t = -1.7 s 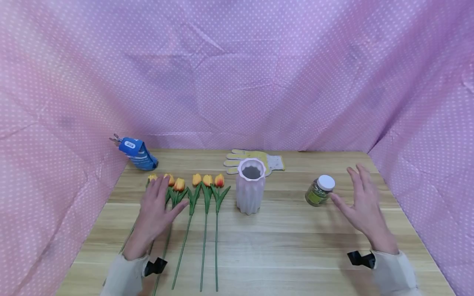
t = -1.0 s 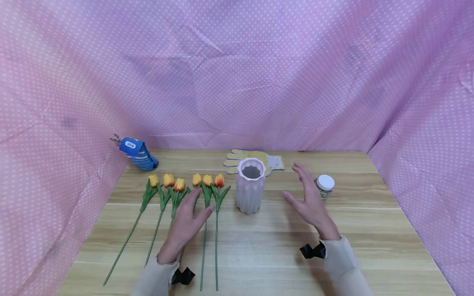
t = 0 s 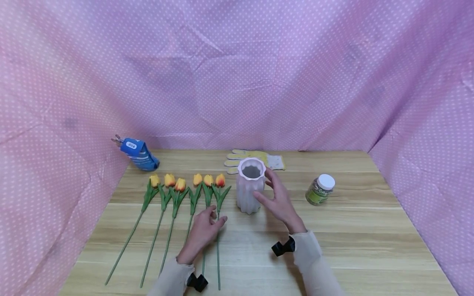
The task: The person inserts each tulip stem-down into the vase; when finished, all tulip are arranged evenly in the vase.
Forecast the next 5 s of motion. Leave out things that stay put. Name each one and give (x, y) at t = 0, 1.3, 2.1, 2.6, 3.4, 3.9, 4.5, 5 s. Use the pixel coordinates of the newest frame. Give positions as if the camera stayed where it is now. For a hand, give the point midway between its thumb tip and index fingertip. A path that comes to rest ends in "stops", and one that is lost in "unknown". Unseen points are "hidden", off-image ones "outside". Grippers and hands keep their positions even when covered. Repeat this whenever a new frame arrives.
yellow-red artificial tulip: (218, 206) (219, 205) (221, 202) (217, 198) (203, 187) (190, 183) (172, 180) (160, 182)
left hand: (219, 214) (219, 224) (220, 220) (217, 215) (207, 204) (197, 198) (184, 192) (176, 190)

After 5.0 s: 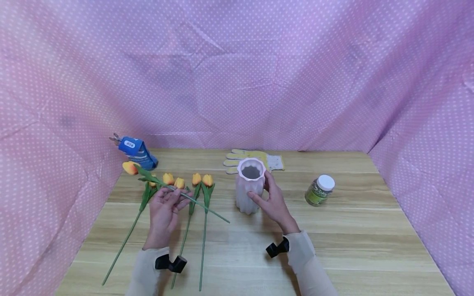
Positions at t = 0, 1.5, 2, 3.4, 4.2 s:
yellow-red artificial tulip: (158, 182) (141, 176) (144, 170) (161, 150) (183, 142)
left hand: (174, 190) (158, 177) (162, 170) (188, 155) (210, 152)

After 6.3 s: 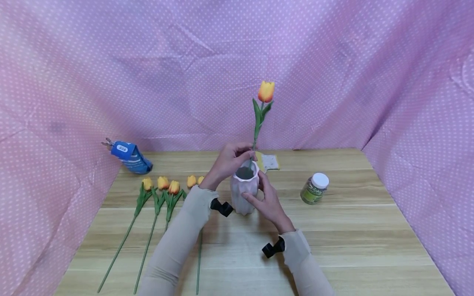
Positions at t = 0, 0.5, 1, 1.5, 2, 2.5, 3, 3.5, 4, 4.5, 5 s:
yellow-red artificial tulip: (258, 128) (263, 142) (257, 153) stops
yellow-orange artificial tulip: (200, 243) (200, 243) (200, 243) (200, 243) (200, 243) (200, 243) (200, 243) (200, 243) (200, 243) (200, 243) (203, 205)
left hand: (255, 152) (258, 160) (259, 165) (240, 148) (206, 147) (195, 172) (197, 197) (200, 209) (202, 216) (202, 223) (201, 224)

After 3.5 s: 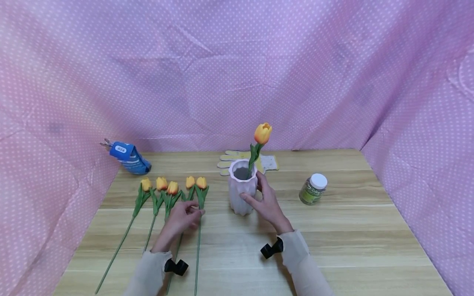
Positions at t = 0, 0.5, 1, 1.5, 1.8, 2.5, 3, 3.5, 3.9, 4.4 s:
yellow-orange artificial tulip: (201, 205) (201, 205) (201, 205) (200, 205) (200, 205) (201, 203) (196, 198) (186, 197) (180, 196) (173, 195)
left hand: (198, 210) (200, 217) (200, 224) (199, 224) (198, 225) (198, 221) (196, 215) (189, 211) (186, 209) (180, 206)

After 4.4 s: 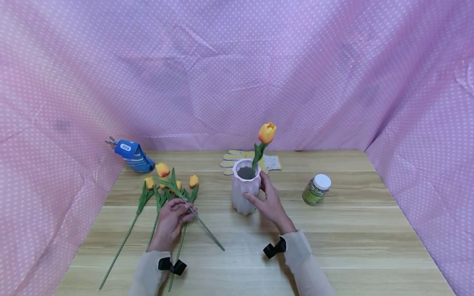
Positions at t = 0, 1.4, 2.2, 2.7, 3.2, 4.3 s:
yellow-orange artificial tulip: (178, 193) (157, 190) (145, 185) (141, 180) (140, 175) (148, 157)
left hand: (184, 205) (167, 197) (156, 189) (153, 184) (153, 178) (160, 160)

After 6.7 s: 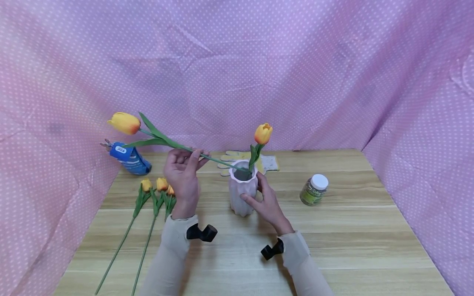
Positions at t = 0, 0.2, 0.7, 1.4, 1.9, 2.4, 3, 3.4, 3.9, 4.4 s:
yellow-orange artificial tulip: (170, 143) (175, 141) (187, 133) (206, 123) (223, 124) (238, 129) (245, 153) stops
left hand: (192, 150) (193, 148) (204, 144) (219, 139) (231, 145) (242, 151) (246, 161) (244, 159) (219, 152) (194, 154)

